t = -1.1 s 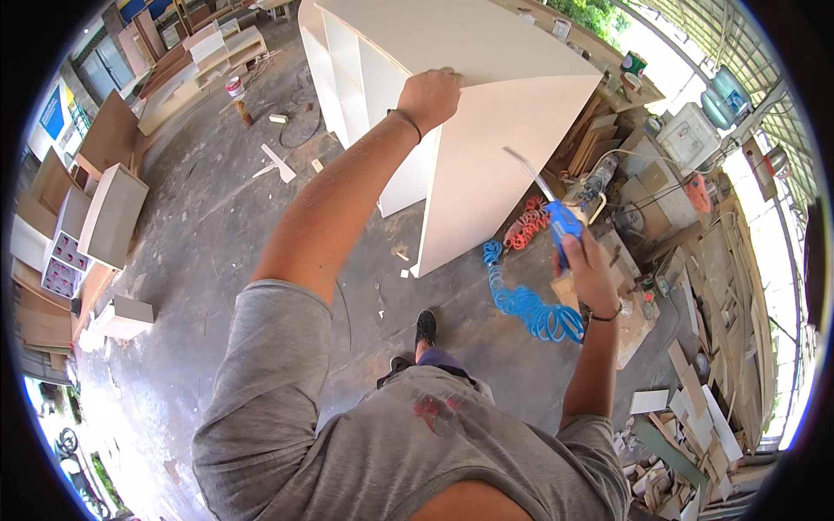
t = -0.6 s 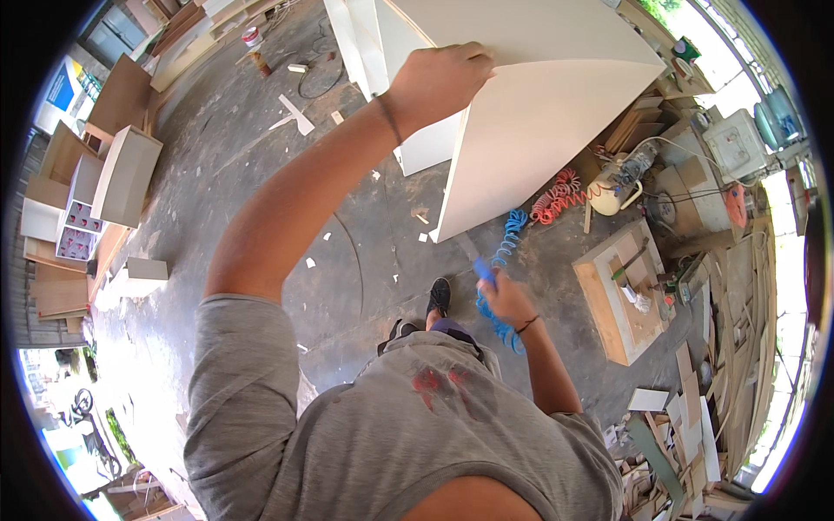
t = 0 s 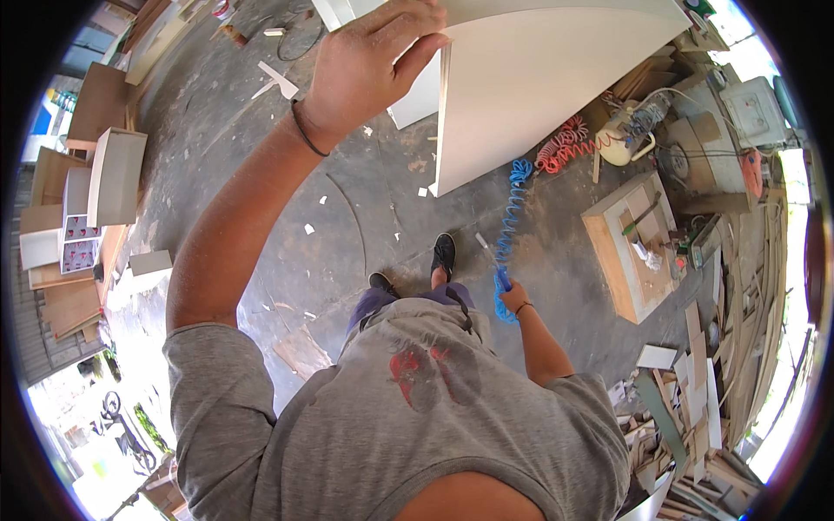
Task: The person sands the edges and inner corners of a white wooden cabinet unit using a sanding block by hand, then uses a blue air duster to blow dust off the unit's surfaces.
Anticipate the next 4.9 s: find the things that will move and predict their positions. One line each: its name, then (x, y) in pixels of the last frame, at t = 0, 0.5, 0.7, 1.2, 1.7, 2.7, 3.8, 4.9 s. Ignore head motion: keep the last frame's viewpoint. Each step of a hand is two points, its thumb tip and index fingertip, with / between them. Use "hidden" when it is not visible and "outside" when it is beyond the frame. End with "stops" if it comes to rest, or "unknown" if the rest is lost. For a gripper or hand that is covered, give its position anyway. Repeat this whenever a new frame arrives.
blue air duster gun: (502, 276) (477, 335) (453, 331) (651, 428) (599, 371) (561, 350) (567, 293) (567, 293)
blue coiled air hose: (509, 228) (499, 242) (485, 244) (583, 291) (579, 286) (548, 270) (562, 257) (562, 257)
red coiled air hose: (566, 146) (566, 146) (566, 146) (566, 146) (577, 168) (576, 161) stops
left hand: (445, 39)/(444, 21) (311, 215)/(309, 192) (291, 293)/(289, 284) (301, 244)/(302, 234) (334, 300)/(334, 296) (376, 354)/(366, 348) (343, 354)/(340, 352) (266, 284)/(267, 283)
right hand: (497, 293)/(502, 282) (454, 346)/(460, 334) (441, 341)/(445, 330) (635, 436)/(641, 440) (601, 374)/(602, 373) (573, 355)/(561, 356) (509, 295)/(504, 297) (413, 216)/(417, 218)

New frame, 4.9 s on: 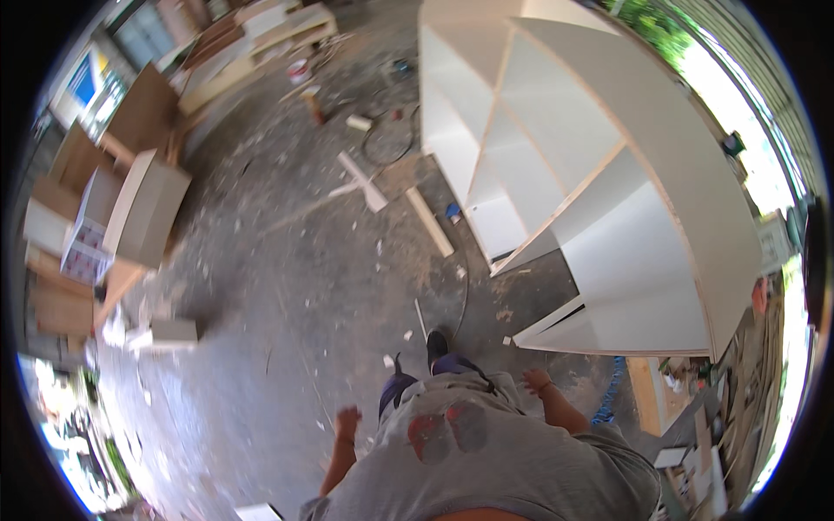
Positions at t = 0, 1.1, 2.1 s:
left hand: (362, 412)/(360, 409) (480, 327)/(478, 322) (573, 411)/(560, 409)
right hand: (525, 373)/(525, 372) (425, 446)/(425, 445) (602, 469)/(594, 476)

